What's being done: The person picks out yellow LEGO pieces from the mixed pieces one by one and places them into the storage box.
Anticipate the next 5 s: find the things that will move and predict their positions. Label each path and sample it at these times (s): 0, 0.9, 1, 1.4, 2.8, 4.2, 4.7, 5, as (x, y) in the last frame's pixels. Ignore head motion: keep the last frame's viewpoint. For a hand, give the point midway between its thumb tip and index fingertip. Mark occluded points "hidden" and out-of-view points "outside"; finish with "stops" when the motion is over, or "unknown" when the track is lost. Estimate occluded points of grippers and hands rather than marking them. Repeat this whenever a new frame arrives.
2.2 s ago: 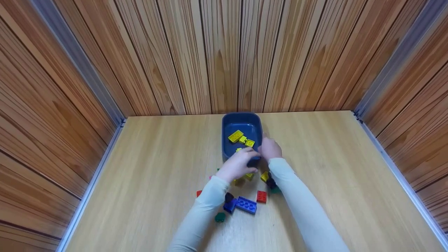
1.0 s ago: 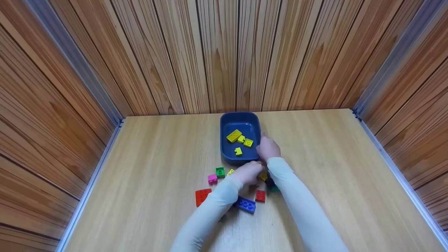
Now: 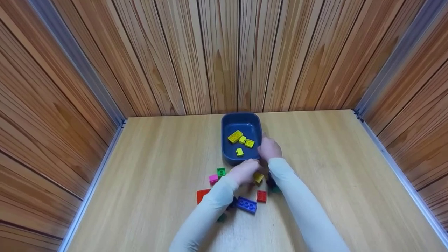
yellow square LEGO brick: (258, 178) (243, 160) (241, 158) (235, 147) (241, 147) stops
left hand: (263, 177) (248, 161) (247, 159) (240, 148) (245, 133) (240, 146) (236, 154) (237, 161)

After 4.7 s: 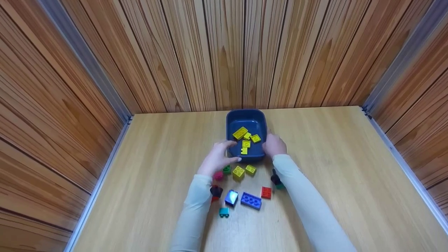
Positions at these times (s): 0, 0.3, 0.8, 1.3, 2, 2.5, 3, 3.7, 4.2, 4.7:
yellow square LEGO brick: (239, 172) (239, 172) (239, 172) (241, 172) (242, 174) (242, 167) (239, 145) (241, 132) (242, 131) (237, 143)
left hand: (241, 151) (242, 157) (247, 170) (249, 172) (248, 175) (249, 169) (246, 146) (247, 133) stops

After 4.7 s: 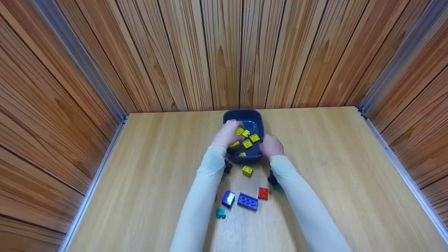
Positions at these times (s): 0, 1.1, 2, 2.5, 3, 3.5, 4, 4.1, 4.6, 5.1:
small yellow LEGO brick: (247, 171) (247, 171) (247, 171) (247, 171) (248, 171) (249, 171) (250, 172) (250, 169) (245, 149) (242, 139)
left hand: (247, 133) (247, 137) (256, 166) (259, 174) (257, 171) (256, 172) (256, 171) (256, 169) (251, 150) (248, 139)

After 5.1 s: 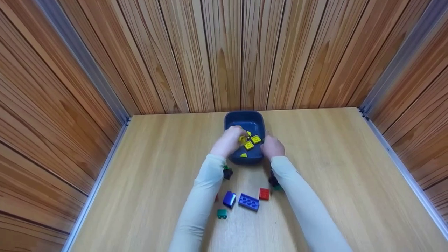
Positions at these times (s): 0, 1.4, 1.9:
small yellow LEGO brick: (243, 140) (250, 152) (250, 152)

